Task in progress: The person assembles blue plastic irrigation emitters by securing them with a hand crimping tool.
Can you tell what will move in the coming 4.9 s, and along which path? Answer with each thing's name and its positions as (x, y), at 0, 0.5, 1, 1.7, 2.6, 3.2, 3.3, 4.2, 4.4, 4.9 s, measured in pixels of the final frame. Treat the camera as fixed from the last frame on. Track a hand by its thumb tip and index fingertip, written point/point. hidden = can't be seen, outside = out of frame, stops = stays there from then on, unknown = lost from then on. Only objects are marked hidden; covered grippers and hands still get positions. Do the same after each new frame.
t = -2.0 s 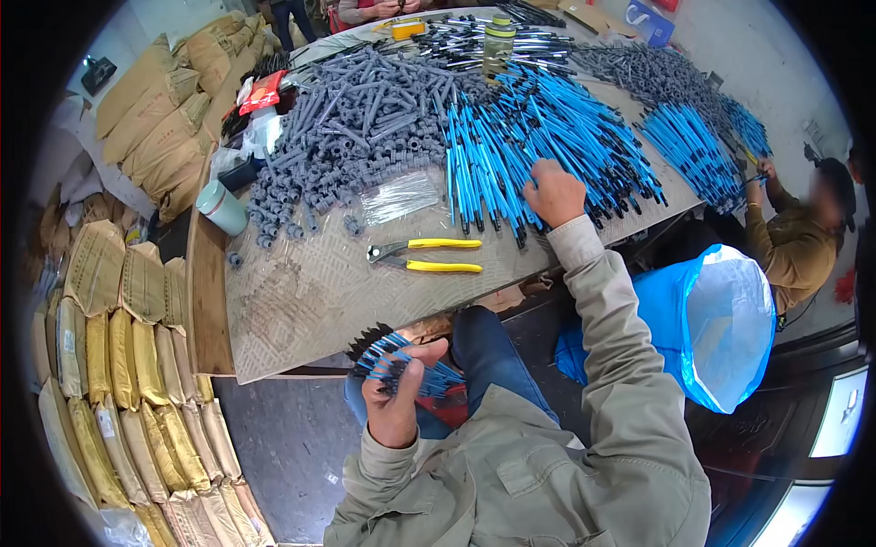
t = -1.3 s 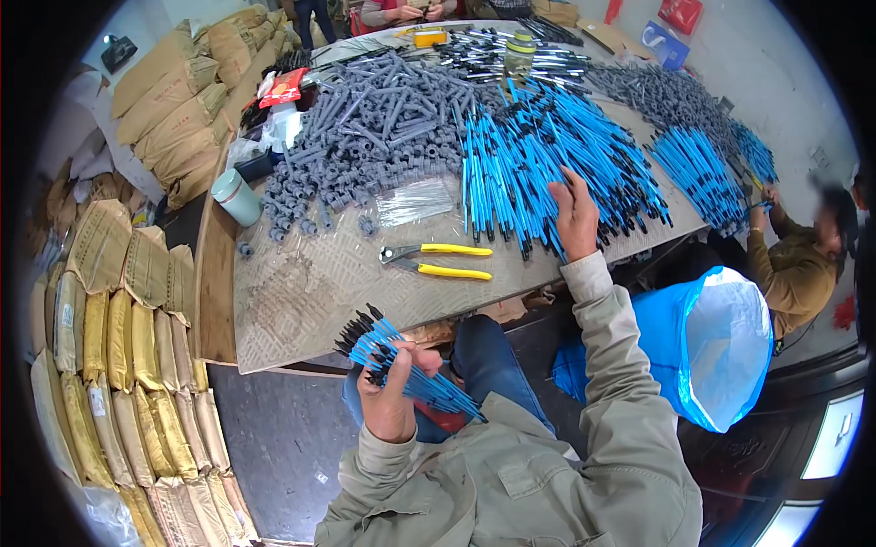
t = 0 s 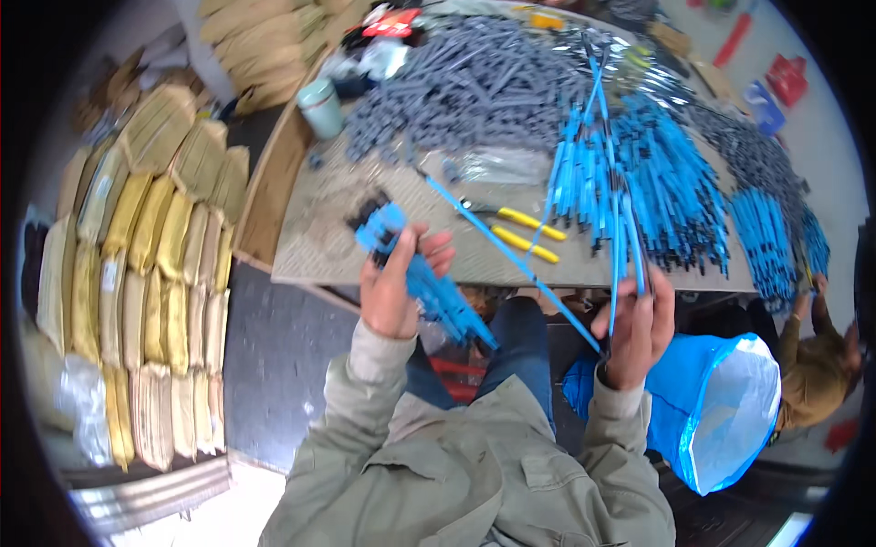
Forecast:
bundle of blue and black rods: (418, 273) (442, 289) (428, 302) (419, 310) (477, 333) (502, 347) (501, 335) (463, 301) (416, 369) (434, 324)
small bunch of blue rods with black tips: (616, 232) (503, 317) (444, 338) hidden hidden hidden hidden hidden hidden hidden
left hand: (406, 233)/(419, 230) (432, 250)/(444, 243) (415, 271)/(416, 269) (460, 329)/(466, 314) (505, 358)/(513, 345) (513, 369)/(520, 343) (515, 370)/(521, 345) (516, 329)/(518, 294) (484, 429)/(509, 375) (437, 345)/(463, 338)
right hand: (647, 301)/(643, 266) (557, 357)/(551, 329) (607, 303)/(621, 285) (538, 201)/(540, 197) (580, 279)/(507, 259) (495, 382)/(497, 341) (489, 382)/(491, 349) (517, 380)/(430, 372) (522, 394)/(433, 357) (508, 217)/(468, 207)

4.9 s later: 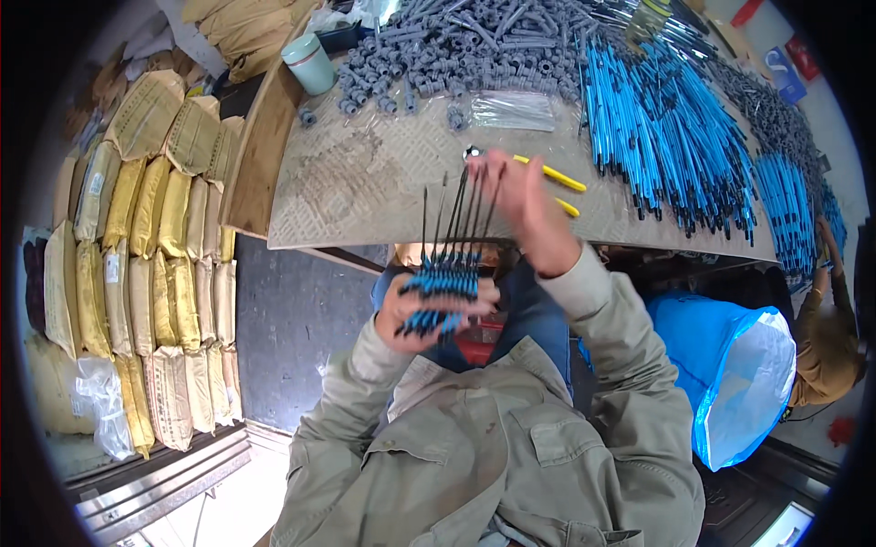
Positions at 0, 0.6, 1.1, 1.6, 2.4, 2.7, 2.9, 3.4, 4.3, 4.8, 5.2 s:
bundle of blue and black rods: (445, 283) (443, 228) (448, 228) (447, 223) (444, 224) (445, 223) (444, 223) (445, 223) (441, 227) (444, 224) (448, 222)
thin metal wire: hidden hidden hidden (464, 213) (452, 216) stops
left hand: (449, 308)/(478, 298) (460, 229)/(473, 215) (462, 232)/(479, 218) (457, 242)/(468, 220) (452, 245)/(457, 212) (456, 244)/(465, 218) (459, 246)/(468, 220) (452, 243)/(459, 227) (434, 239)/(450, 217) (441, 240)/(460, 222) (449, 245)/(465, 223)
right hand: (527, 161)/(481, 151) (519, 103)/(522, 101) (517, 99)/(518, 98) (512, 225)/(492, 205) (497, 231)/(479, 208) (492, 234)/(479, 208) (496, 231)/(483, 203) (488, 232)/(479, 209) (489, 233)/(480, 213) (494, 236)/(501, 223) (488, 238)/(482, 211)

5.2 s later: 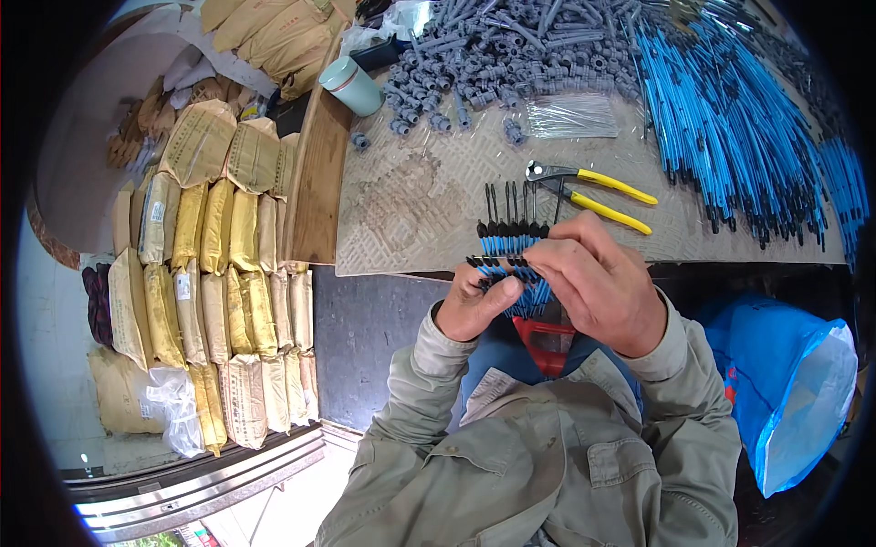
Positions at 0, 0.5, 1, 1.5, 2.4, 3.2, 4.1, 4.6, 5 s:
thin metal wire: hidden hidden hidden hidden (539, 211) (525, 218) (511, 219) (502, 222) (498, 222)
left hand: (512, 282)/(529, 254) (523, 291)/(537, 262) (539, 292)/(542, 260) (534, 285)/(537, 259) (530, 290)/(538, 252) (530, 286)/(532, 242) (529, 294)/(535, 249) stops
right hand: (550, 279)/(542, 253) (552, 267)/(538, 248) (571, 95)/(561, 90) (569, 91)/(570, 89) (577, 219)/(567, 205) (550, 233)/(542, 217) (529, 234)/(529, 217) (521, 234)/(518, 215) (521, 235)/(510, 215)

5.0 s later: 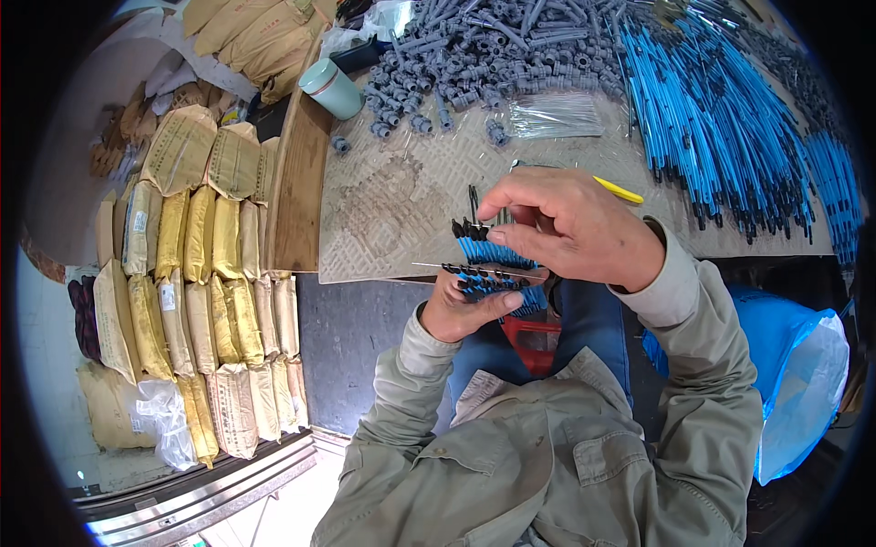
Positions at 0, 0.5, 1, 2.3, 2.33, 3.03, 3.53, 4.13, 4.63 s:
bundle of blue and black rods: (495, 260) (484, 262) (488, 267) (488, 282) (490, 282) (511, 274) (514, 302) (514, 305) (509, 294)
thin metal wire: (478, 269) (479, 270) (484, 281) (482, 290) (484, 290) (507, 313) (521, 353) (497, 322) (510, 324)
thin metal wire: (486, 226) (475, 229) (467, 236) (454, 244) (456, 243) (531, 272) (537, 323) (518, 302) (511, 318)
left hand: (520, 299)/(525, 256) (520, 300)/(525, 267) (520, 307)/(527, 276) (520, 315)/(528, 292) (522, 314)/(531, 290) (528, 326)/(548, 300) (527, 360)/(545, 312) (452, 379)/(455, 302) (490, 295)/(527, 248)
right hand: (509, 238)/(497, 219) (507, 237)/(487, 220) (493, 243)/(472, 226) (464, 245)/(466, 234) (465, 242)/(469, 230) (525, 275)/(487, 240) (520, 272)/(490, 233) (514, 244)/(491, 212) (529, 170)/(515, 160)

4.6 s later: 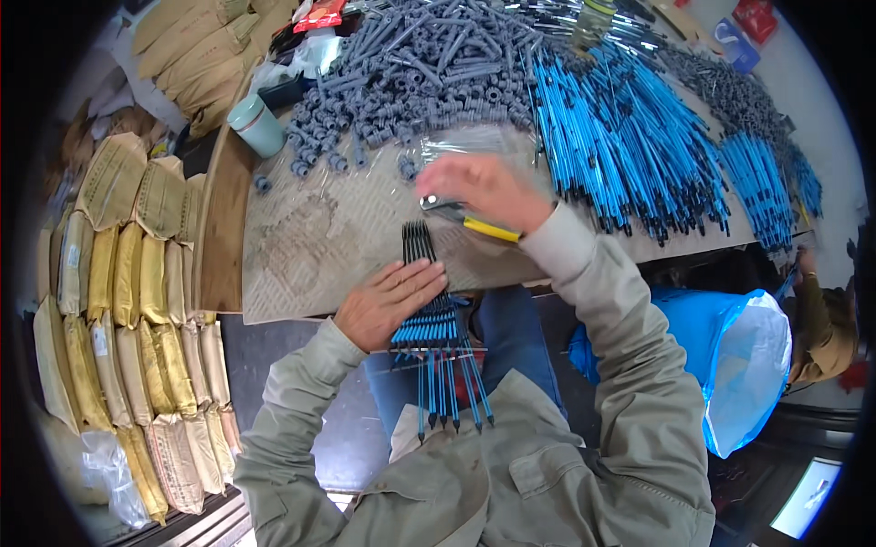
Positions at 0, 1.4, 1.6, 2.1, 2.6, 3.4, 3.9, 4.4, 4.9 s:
bundle of blue and black rods: (427, 321) (435, 325) (433, 329) (434, 333) (433, 334) (436, 334) (444, 332) stops
thin metal wire: (431, 350) (434, 373) (433, 376) (428, 382) stops
thin metal wire: (431, 345) (448, 361) (449, 366) (442, 373) (439, 372) (449, 372) (467, 361) stops
thin metal wire: hidden (466, 217) (453, 218) (449, 220) (448, 219) (442, 220) (440, 217) (441, 217) (433, 218)
right hand: (439, 201)/(426, 192) (491, 215)/(485, 210) (484, 227)/(471, 221) (488, 227)/(472, 222) (485, 224)/(470, 218) (487, 219)/(466, 216) (475, 217)/(463, 214) (475, 221)/(466, 218) (463, 215)/(456, 214)

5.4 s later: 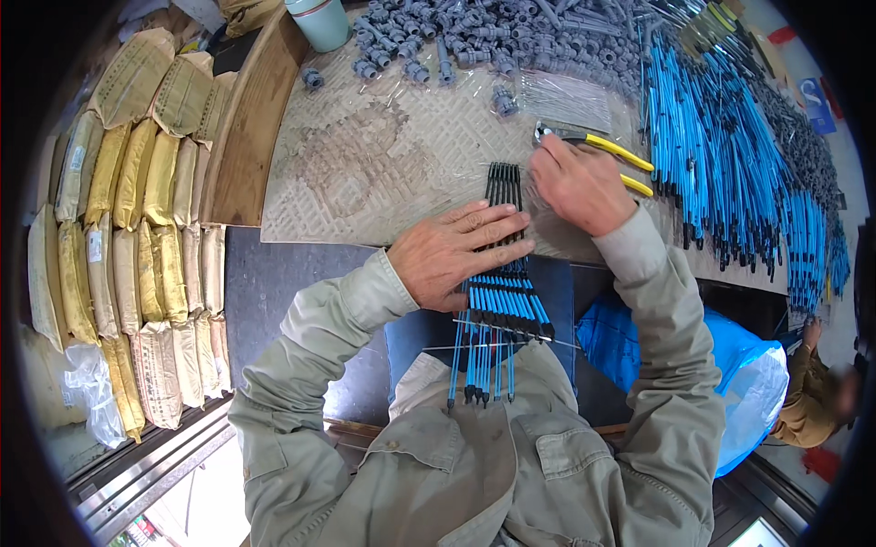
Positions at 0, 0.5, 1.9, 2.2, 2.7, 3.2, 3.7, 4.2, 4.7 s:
bundle of blue and black rods: (501, 295) (496, 287) (510, 273) (500, 293) (497, 286) (523, 263) (537, 263) (568, 323) (577, 353)
thin metal wire: (475, 346) (486, 296) (480, 300) hidden hidden hidden hidden hidden hidden
thin metal wire: (519, 334) (504, 264) (558, 256) (544, 250) (554, 246) (563, 242) (585, 262) (603, 281) (600, 302)
left hand: (485, 288)/(531, 239) (497, 295)/(531, 230) (508, 297)/(528, 225) (513, 300)/(524, 226) (518, 293)/(532, 223) (526, 289)/(527, 226) (528, 268)/(535, 217) (555, 351)/(559, 339) (487, 118)/(478, 85)
right hand: (549, 168)/(553, 167) (539, 369)/(539, 352) (591, 356)/(610, 345) (533, 349)/(534, 329) (523, 323)/(519, 306) (574, 309)/(629, 249) (526, 267)/(517, 227) (571, 310)/(552, 294) (568, 339)/(552, 320)

